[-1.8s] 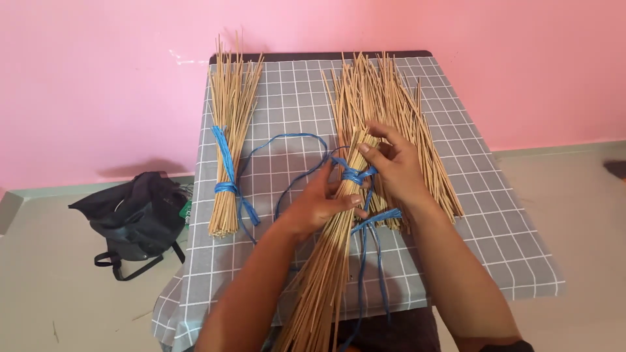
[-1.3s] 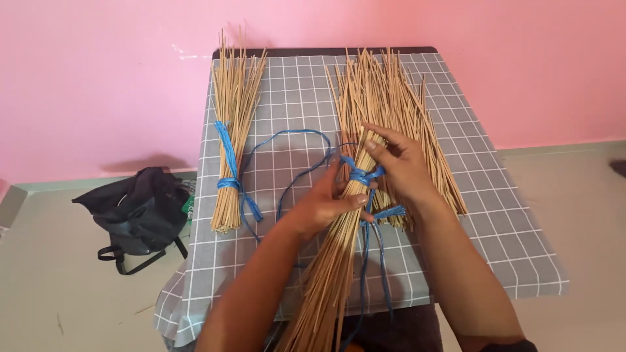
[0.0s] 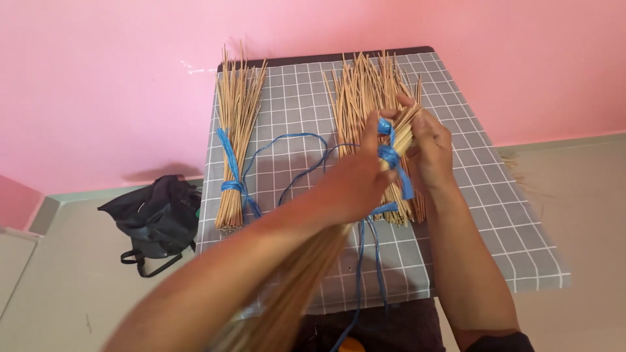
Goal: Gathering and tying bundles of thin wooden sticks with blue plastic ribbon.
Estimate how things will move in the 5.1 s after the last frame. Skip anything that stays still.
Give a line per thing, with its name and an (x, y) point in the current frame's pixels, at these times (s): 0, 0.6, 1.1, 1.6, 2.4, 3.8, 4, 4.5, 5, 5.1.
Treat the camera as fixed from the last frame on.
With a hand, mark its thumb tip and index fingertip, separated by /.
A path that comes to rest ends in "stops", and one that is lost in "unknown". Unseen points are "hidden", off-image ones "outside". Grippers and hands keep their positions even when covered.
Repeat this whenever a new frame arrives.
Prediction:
stick bundle tied with blue ribbon: (323, 244) (208, 101) (328, 90) (199, 110) (203, 133) (264, 135) (262, 138) (261, 131) stops
loose blue plastic ribbon: (366, 217) (366, 217) (366, 217) (327, 195) (366, 201) (362, 185) (361, 182) (361, 177) (362, 170) (354, 176)
left hand: (398, 172)/(375, 110) (303, 177)/(348, 155) (316, 160)/(296, 129) (241, 167)/(230, 148) (237, 192)/(230, 170) (269, 187)/(261, 164) (290, 194)/(259, 159) (267, 191)/(252, 162) (300, 195)/(291, 161) (304, 215)/(297, 180)
right hand: (419, 116)/(402, 96) (349, 192)/(332, 179) (330, 183)/(322, 181) (306, 200)/(288, 191) (498, 108)/(540, 103) (427, 110)/(482, 84) (421, 110)/(475, 83) (421, 113)/(472, 80) (388, 129)/(403, 99) (362, 145)/(362, 126)

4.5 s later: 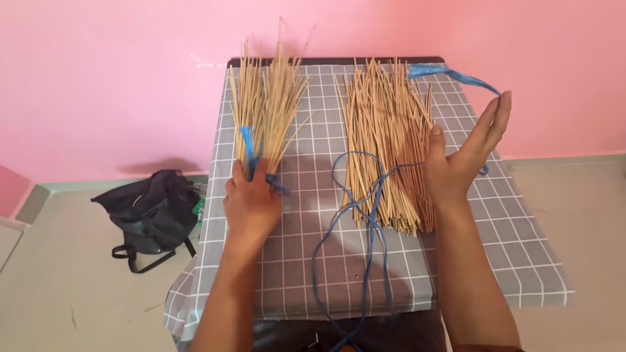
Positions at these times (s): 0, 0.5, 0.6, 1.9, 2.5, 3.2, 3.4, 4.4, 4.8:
untied bunch of thin sticks: hidden hidden hidden hidden hidden hidden (424, 160) (404, 149) (405, 150)
loose blue plastic ribbon: (378, 186) (382, 179) (374, 185) (330, 186) (325, 144) (320, 153) stops
left hand: (276, 194)/(262, 162) (313, 200)/(307, 165) (319, 221)/(314, 185) (304, 148)/(306, 143) (302, 95)/(305, 88) (332, 135)/(327, 116) (360, 157)/(353, 144) (387, 200)/(386, 181) (378, 203)/(382, 171)
right hand: (441, 125)/(498, 96) (406, 139)/(424, 110) (379, 153)/(380, 134) (402, 140)/(405, 119) (357, 173)/(347, 154) (450, 144)/(461, 138) (430, 151)/(457, 145) (381, 160)/(417, 127) (389, 159)/(417, 125)

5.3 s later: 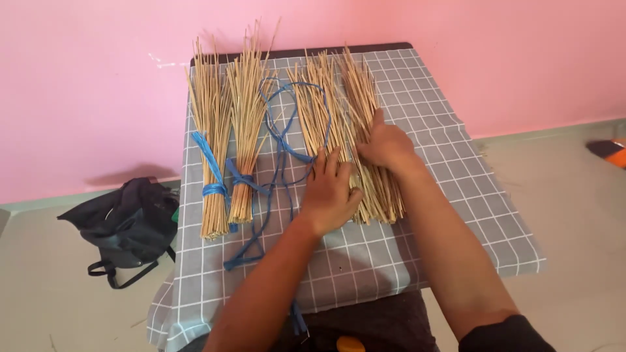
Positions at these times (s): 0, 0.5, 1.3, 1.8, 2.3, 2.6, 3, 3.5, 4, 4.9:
untied bunch of thin sticks: (372, 139) (385, 132) (396, 112) (429, 91) (376, 102) (352, 104) (347, 99) (375, 92) (362, 102) (352, 117)
left hand: (353, 193)/(352, 175) (351, 185)/(352, 172) (381, 197)/(370, 165) (375, 158)/(353, 111) (388, 133)/(372, 95) (365, 164)/(361, 135) (359, 158)/(354, 159) (374, 196)/(365, 152) (361, 205)/(348, 188) (351, 220)/(337, 185)
right hand: (358, 150)/(380, 113) (374, 142)/(391, 103) (385, 117)/(390, 84) (417, 80)/(426, 53) (373, 86)/(396, 43) (338, 123)/(338, 68) (334, 162)/(342, 69) (307, 171)/(313, 151) (302, 205)/(313, 166) (297, 228)/(291, 178)

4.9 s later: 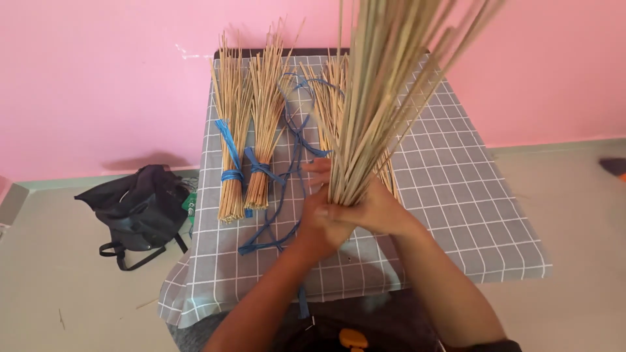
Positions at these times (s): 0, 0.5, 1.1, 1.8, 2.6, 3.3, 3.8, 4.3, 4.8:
untied bunch of thin sticks: (370, 112) (371, 119) (362, 119) (401, 107) (372, 106) (346, 108) (348, 97) (272, 100) (322, 113)
left hand: (362, 210)/(350, 177) (373, 214)/(352, 173) (366, 202)/(356, 179) (373, 198)/(360, 169) (362, 200)/(345, 183) (346, 197)/(341, 187) (361, 175)/(361, 175) (324, 150)/(318, 149) (349, 157)/(344, 153)
right hand: (312, 213)/(309, 165) (318, 200)/(322, 185) (314, 187)/(332, 159) (330, 164)/(342, 154) (323, 173)/(337, 136) (318, 207)/(348, 126) (337, 168)/(304, 128) (354, 156)/(347, 148) (346, 145)/(346, 139)

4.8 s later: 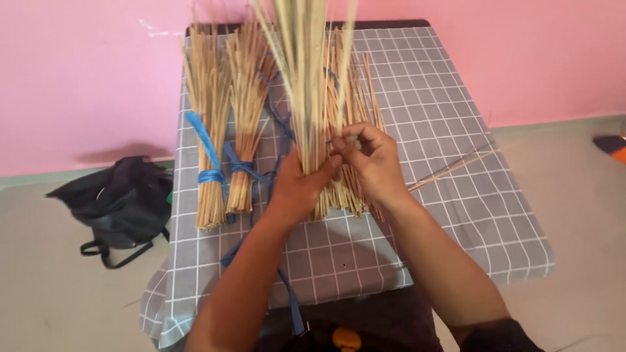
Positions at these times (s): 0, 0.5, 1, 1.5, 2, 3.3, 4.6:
untied bunch of thin sticks: (308, 103) (291, 101) (282, 104) (303, 105) (299, 108) (327, 112) (407, 88)
left hand: (341, 155)/(335, 150) (333, 165)/(326, 152) (323, 158)/(318, 161) (337, 171)/(333, 168) (334, 171)/(336, 173) (352, 182)/(358, 175) (372, 218)/(362, 191)
right hand: (337, 139)/(338, 132) (411, 138)/(405, 124) (436, 180)/(428, 178) (479, 155)/(472, 146) (331, 140)/(330, 116) (371, 195)/(365, 188) (317, 160)/(348, 129)

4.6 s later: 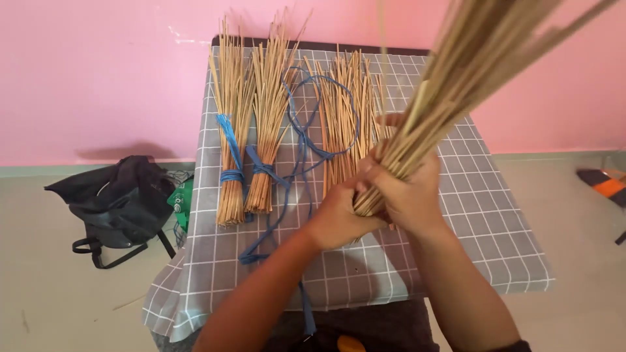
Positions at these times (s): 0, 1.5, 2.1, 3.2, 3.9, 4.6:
untied bunch of thin sticks: (435, 108) (399, 108) (400, 124) (387, 108) (288, 105) (310, 109)
loose blue plastic ribbon: (303, 142) (303, 142) (303, 142) (301, 141) (383, 149) (401, 134)
left hand: (392, 223)/(382, 198) (379, 205)/(373, 200) (391, 220)/(386, 200) (378, 222)/(371, 214) (336, 165)/(337, 138) (341, 166)/(343, 154)
right hand: (355, 164)/(385, 138) (336, 175)/(353, 144) (359, 177)/(355, 171) (321, 160)/(323, 155) (433, 152)/(429, 144) (360, 165)/(351, 128)

